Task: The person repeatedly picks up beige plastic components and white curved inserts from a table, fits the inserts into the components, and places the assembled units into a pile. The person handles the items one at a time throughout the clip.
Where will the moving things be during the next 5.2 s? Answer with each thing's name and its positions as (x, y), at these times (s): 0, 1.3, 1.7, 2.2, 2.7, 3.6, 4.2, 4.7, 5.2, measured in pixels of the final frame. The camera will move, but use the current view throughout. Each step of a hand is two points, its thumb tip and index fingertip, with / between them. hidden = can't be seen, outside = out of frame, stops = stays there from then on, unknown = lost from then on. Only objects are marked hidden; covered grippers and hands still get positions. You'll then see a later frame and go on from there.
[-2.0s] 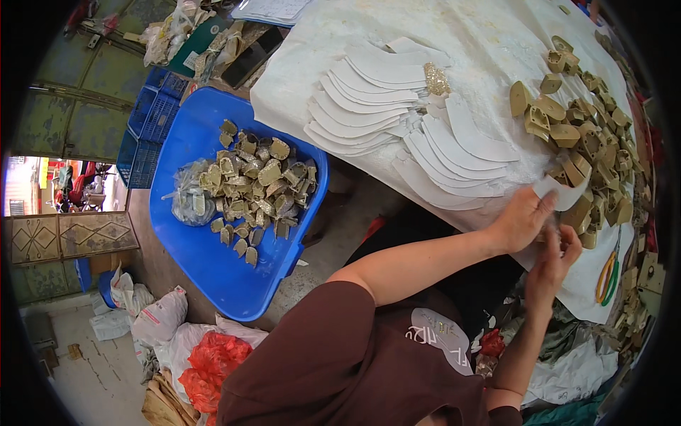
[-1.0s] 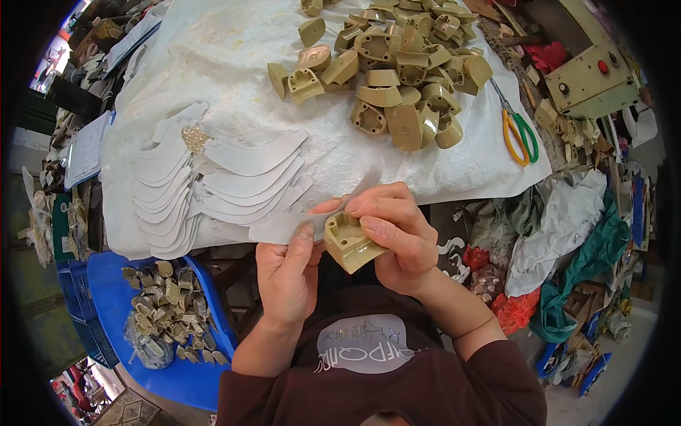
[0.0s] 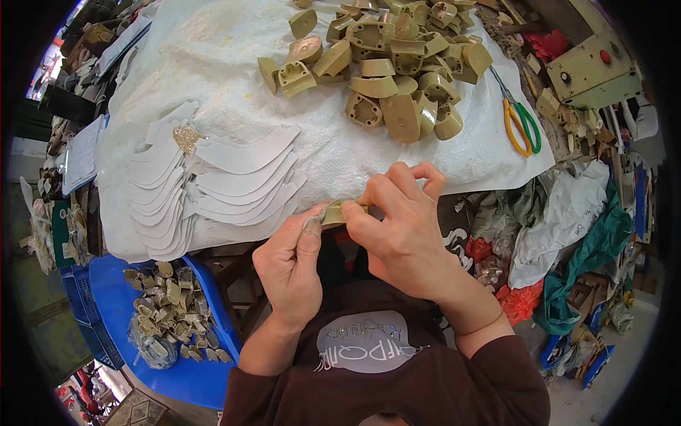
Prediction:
beige plastic heel block: (337, 214) (344, 252) (358, 249) (351, 242) (355, 243) (359, 237) (347, 245) (351, 250) (340, 230)
curved white strip with gold glitter face: (322, 214) (352, 218) (360, 228) (360, 228) (368, 236) (360, 218) (333, 224) (341, 234) (324, 216)
left hand: (312, 224)/(319, 206) (342, 261)/(338, 265) (353, 265)/(351, 269) (354, 251)/(346, 252) (360, 253)/(349, 250) (361, 258)/(355, 257) (338, 244)/(334, 196) (335, 247)/(329, 186) (297, 226)/(312, 179)
right hand: (363, 230)/(352, 222) (378, 233)/(368, 216) (400, 226)/(373, 218) (380, 238)/(357, 207) (373, 239)/(355, 199) (373, 258)/(360, 201) (348, 273)/(347, 214) (347, 240)/(330, 227) (371, 224)/(335, 188)

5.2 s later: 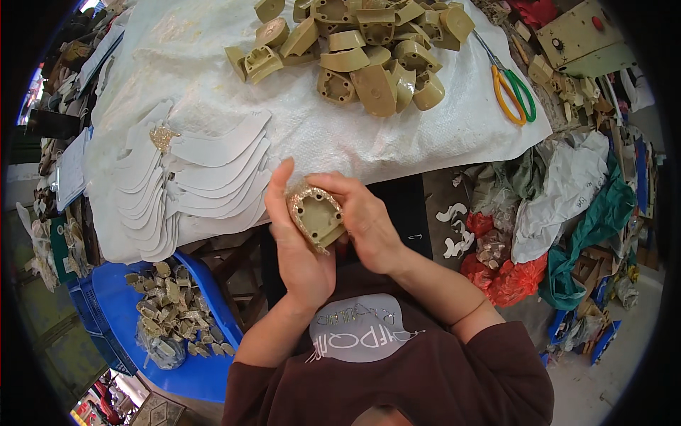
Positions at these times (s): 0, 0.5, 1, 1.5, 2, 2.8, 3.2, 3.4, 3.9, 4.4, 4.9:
beige plastic heel block: (317, 215) (341, 212) (331, 227) (335, 216) (308, 216) hidden hidden hidden hidden hidden hidden
curved white strip with gold glitter face: (299, 202) (339, 204) (331, 242) (337, 189) (310, 197) hidden hidden hidden hidden hidden hidden
curved white strip with gold glitter face: (219, 146) (219, 146) (219, 146) (219, 146) (219, 146) (216, 147) (253, 163) (263, 158) (281, 112) (385, 57) (282, 170)
left hand: (269, 216)/(286, 164) (360, 243)/(316, 180) (332, 238)/(324, 195) (342, 215)/(318, 196) (310, 221)/(281, 205) (223, 216)/(213, 190) (247, 208)/(236, 170) (269, 199)/(240, 157) (274, 151)/(273, 112) (211, 165)/(208, 132) (274, 180)/(293, 146)
right hand: (347, 207)/(310, 172) (338, 219)/(336, 189) (336, 204)/(339, 205) (346, 186)/(328, 179) (306, 229)/(297, 184) (253, 141)/(253, 140) (301, 151)/(306, 143) (305, 159)/(313, 151) (339, 128)/(335, 124) (421, 117)/(418, 108) (366, 125)/(378, 92)

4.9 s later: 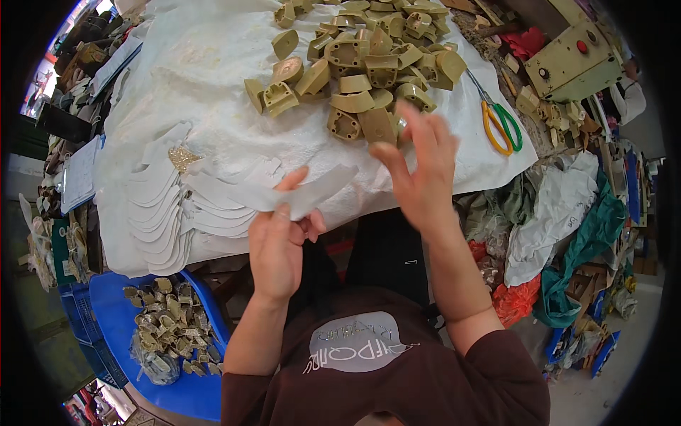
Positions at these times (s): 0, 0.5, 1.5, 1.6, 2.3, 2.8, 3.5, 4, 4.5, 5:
beige plastic heel block: (378, 126) (365, 160) (332, 248) (332, 247) (339, 243) (329, 243) (329, 226) (335, 237) (315, 235) (331, 258)
curved white strip with gold glitter face: (298, 197) (293, 202) (292, 230) (292, 230) (297, 228) (295, 233) (314, 228) (324, 239) (297, 228) (341, 230)
left hand: (290, 205)/(306, 176) (263, 206)/(291, 176) (285, 234)/(310, 206) (285, 235)/(311, 206) (286, 234)/(316, 209) (297, 242)/(316, 216) (307, 242)/(307, 225) (328, 239)/(323, 232) (311, 242)/(302, 247) (331, 273)/(324, 276)
right hand: (370, 160)/(382, 132) (394, 172)/(385, 161) (338, 240)/(335, 231) (338, 240)/(336, 230) (343, 236)/(342, 224) (338, 237)/(333, 224) (355, 246)/(335, 231) (344, 250)/(334, 236) (334, 254)/(328, 238) (375, 215)/(350, 209)

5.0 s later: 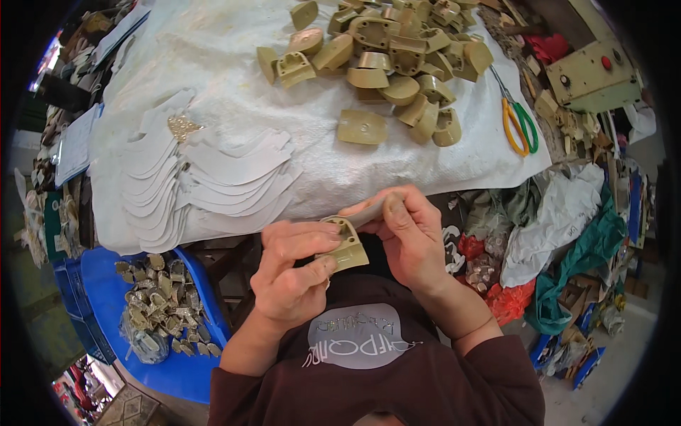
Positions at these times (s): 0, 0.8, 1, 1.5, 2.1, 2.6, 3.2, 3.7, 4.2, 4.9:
beige plastic heel block: (343, 245) (356, 238) (352, 230) (346, 217) (354, 221) (345, 228) (343, 234) (335, 216) (338, 214) (345, 230)
curved white strip with gold glitter face: (356, 215) (367, 222) (356, 215) (355, 204) (355, 201) (334, 211) (330, 216) (317, 209) (338, 206) (348, 245)
left hand: (339, 260)/(334, 264) (356, 247)/(343, 254) (350, 240)/(344, 245) (348, 227)/(337, 218) (362, 241)/(350, 236) (339, 239)/(330, 180) (327, 232)/(311, 178) (287, 213)/(307, 168) (368, 237)/(308, 167) (349, 238)/(342, 200)
right hand: (393, 202)/(366, 193) (366, 237)/(350, 201) (360, 232)/(341, 194) (354, 218)/(356, 202) (370, 234)/(354, 176) (349, 264)/(350, 194) (345, 227)/(326, 209) (369, 209)/(328, 177) (345, 225)/(350, 186) (352, 199)/(350, 206)

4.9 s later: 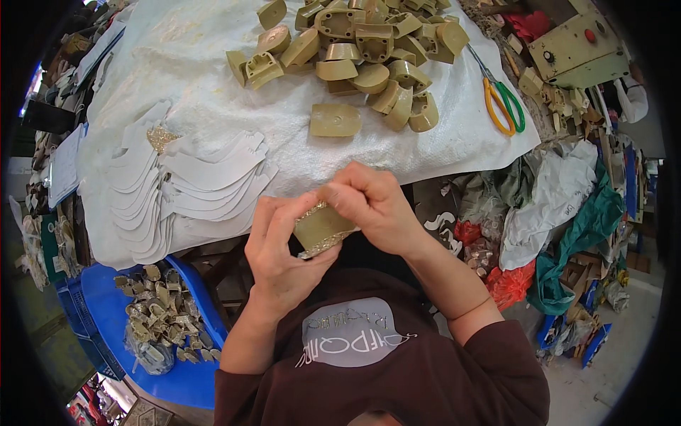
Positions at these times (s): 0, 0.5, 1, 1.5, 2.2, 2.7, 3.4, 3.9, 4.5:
beige plastic heel block: (323, 227) (327, 216) (264, 228) hidden hidden hidden hidden hidden hidden
curved white strip with gold glitter face: (328, 242) (323, 190) (273, 213) hidden hidden hidden hidden hidden hidden
beige plastic heel block: (335, 120) (335, 120) (335, 120) (335, 120) (335, 120) (350, 143) (319, 226) (316, 210) (310, 197)
curved white strip with gold glitter face: (213, 170) (213, 170) (213, 170) (206, 174) (279, 210) (263, 192) (276, 211) (285, 192) (293, 203)
left hand: (330, 234)/(316, 196) (339, 210)/(310, 196) (277, 226)/(242, 211) (145, 291)/(125, 284) (250, 215)/(262, 179) (237, 201)/(258, 170) (269, 217)/(301, 186) (269, 221)/(279, 188) (298, 217)/(292, 200)
right hand: (327, 194)/(327, 202) (337, 182)/(319, 182) (281, 224)/(268, 196) (251, 169)/(239, 165) (328, 183)/(320, 177) (364, 156)/(349, 128) (326, 214)/(325, 207) (325, 208)/(319, 198) (335, 209)/(317, 194)

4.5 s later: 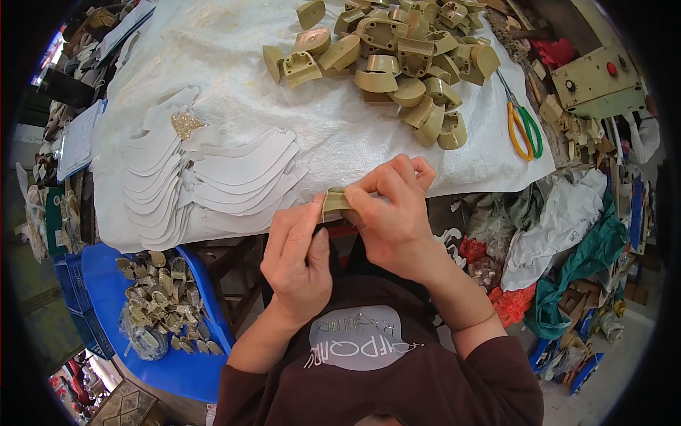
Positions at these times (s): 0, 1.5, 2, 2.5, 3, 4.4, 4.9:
beige plastic heel block: (337, 202) (345, 225) (351, 237) (337, 222) (350, 219) (344, 249) (330, 222)
curved white strip with gold glitter face: (322, 207) (355, 210) (363, 223) (348, 208) (352, 214) (331, 236) (321, 204)
left hand: (324, 221)/(320, 203) (337, 245)/(342, 239) (343, 245)/(334, 249) (334, 227)/(323, 219) (353, 227)/(341, 221) (324, 246)/(319, 179) (303, 212)/(303, 168)
right hand: (359, 216)/(345, 200) (384, 215)/(355, 209) (363, 240)/(345, 199) (366, 214)/(350, 182) (349, 214)/(361, 209) (337, 233)/(327, 227) (355, 224)/(324, 186)

